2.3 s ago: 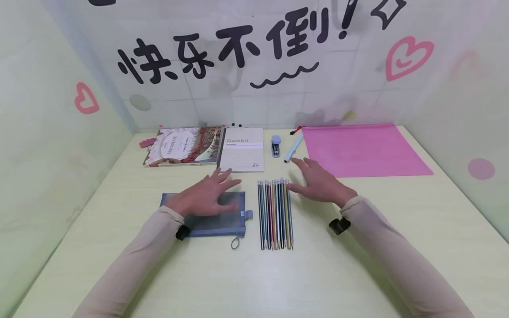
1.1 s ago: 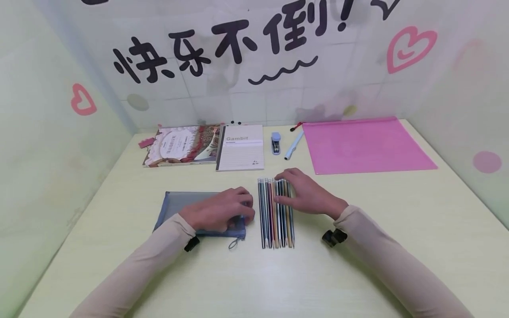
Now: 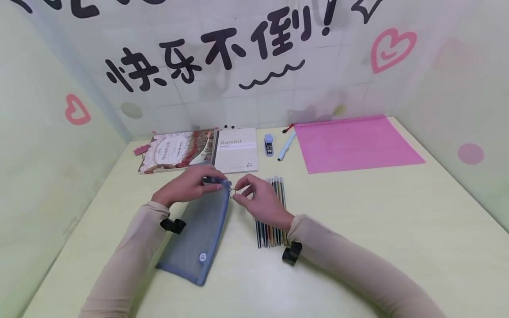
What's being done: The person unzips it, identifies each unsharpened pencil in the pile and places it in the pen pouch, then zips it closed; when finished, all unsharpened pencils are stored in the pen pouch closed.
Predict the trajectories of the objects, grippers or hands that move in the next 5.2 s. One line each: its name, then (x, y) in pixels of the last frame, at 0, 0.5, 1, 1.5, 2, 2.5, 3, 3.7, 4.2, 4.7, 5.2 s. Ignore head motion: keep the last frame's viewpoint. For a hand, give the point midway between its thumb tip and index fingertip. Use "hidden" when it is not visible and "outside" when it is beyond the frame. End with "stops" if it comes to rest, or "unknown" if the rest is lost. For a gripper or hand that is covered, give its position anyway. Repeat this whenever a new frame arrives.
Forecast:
blue mesh zipper pouch: (198, 231) (202, 227) (206, 217) (211, 206) (210, 192) (213, 190) (220, 185) (217, 200) (217, 203) stops
left hand: (225, 186) (225, 179) (223, 167) (211, 154) (197, 143) (199, 144) (203, 150) (214, 172) (218, 173) (201, 172) (209, 174)
right hand: (234, 194) (226, 192) (226, 188) (226, 202) (234, 217) (240, 216) (240, 218) (235, 222) (233, 199) (236, 201) (256, 202)

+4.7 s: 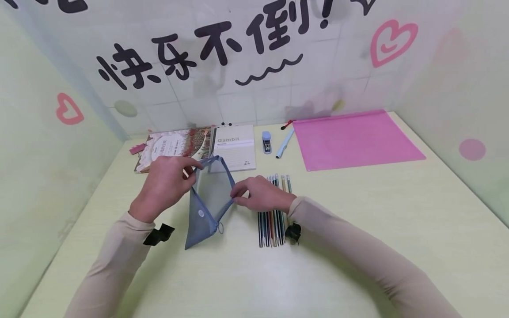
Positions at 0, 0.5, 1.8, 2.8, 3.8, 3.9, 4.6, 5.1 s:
black striped unsharpened pencil: (259, 217) (259, 217) (249, 208) (226, 188) hidden hidden hidden hidden
left hand: (196, 172) (204, 173) (205, 176) (214, 175) (219, 176) stops
right hand: (233, 201) (254, 202) (241, 199) (226, 176) (220, 187) (222, 186) (256, 189) (263, 206)

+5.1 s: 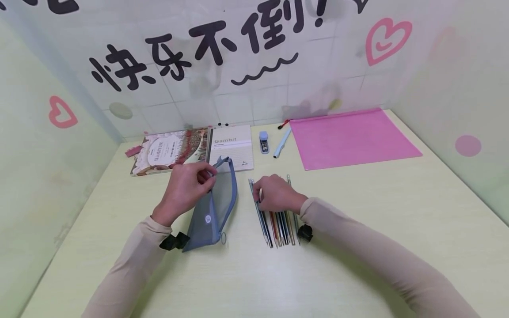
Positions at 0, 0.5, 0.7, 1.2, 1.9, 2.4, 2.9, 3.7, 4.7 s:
black striped unsharpened pencil: (265, 216) (267, 221) (263, 214) (252, 196) (232, 189) (227, 189) (228, 189) hidden hidden
red striped sharpened pencil: (270, 217) (270, 217) (270, 217) (270, 217) (270, 217) (270, 217) (270, 217) (270, 217) (261, 214)
right hand: (261, 206) (258, 210) (255, 207) (248, 184) (233, 178) (223, 189) (223, 194) (258, 203) (264, 212)

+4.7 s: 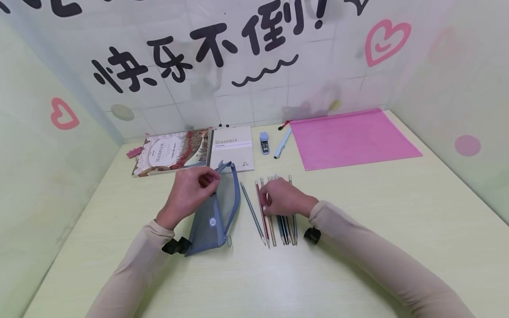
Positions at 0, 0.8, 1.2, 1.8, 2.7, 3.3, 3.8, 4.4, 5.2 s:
gold unsharpened pencil: (269, 216) (268, 211) (256, 188) (232, 185) hidden hidden hidden hidden hidden
black striped unsharpened pencil: (282, 220) (282, 220) (282, 220) (282, 220) (282, 220) (282, 220) (282, 220) (275, 219) (275, 206)
green striped sharpened pencil: (278, 220) (278, 220) (278, 220) (278, 220) (278, 220) (278, 220) (273, 211) (262, 214) (262, 214)
right hand: (265, 212) (261, 204) (251, 178) (230, 178) (241, 185) (279, 202) (277, 208) (273, 209) (265, 195)

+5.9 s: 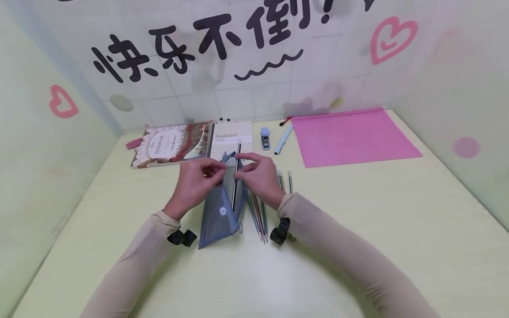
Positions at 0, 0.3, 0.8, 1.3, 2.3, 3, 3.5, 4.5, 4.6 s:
gold unsharpened pencil: (289, 213) (289, 213) (289, 213) (289, 213) (283, 207) (251, 172) (235, 174) hidden hidden
green striped sharpened pencil: (281, 181) (281, 181) (281, 181) (276, 207) (258, 215) stops
right hand: (235, 166) (228, 178) (239, 191) (282, 201) (275, 197) (248, 162) (233, 170) (261, 181) (264, 186)

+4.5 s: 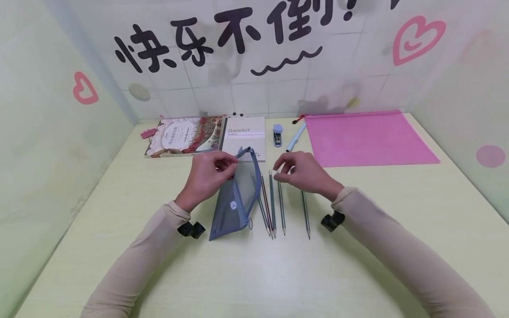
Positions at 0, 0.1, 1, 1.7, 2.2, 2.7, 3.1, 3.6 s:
blue mesh zipper pouch: (234, 196) (234, 196) (230, 194) (228, 186) (225, 184) (216, 192) (210, 188) (194, 191)
left hand: (237, 164) (237, 165) (230, 163) (223, 222) (218, 220) (189, 226) (161, 215) (144, 204)
right hand: (274, 176) (277, 181) (242, 224) (229, 214) (223, 206) (235, 165) (252, 155) (238, 189)

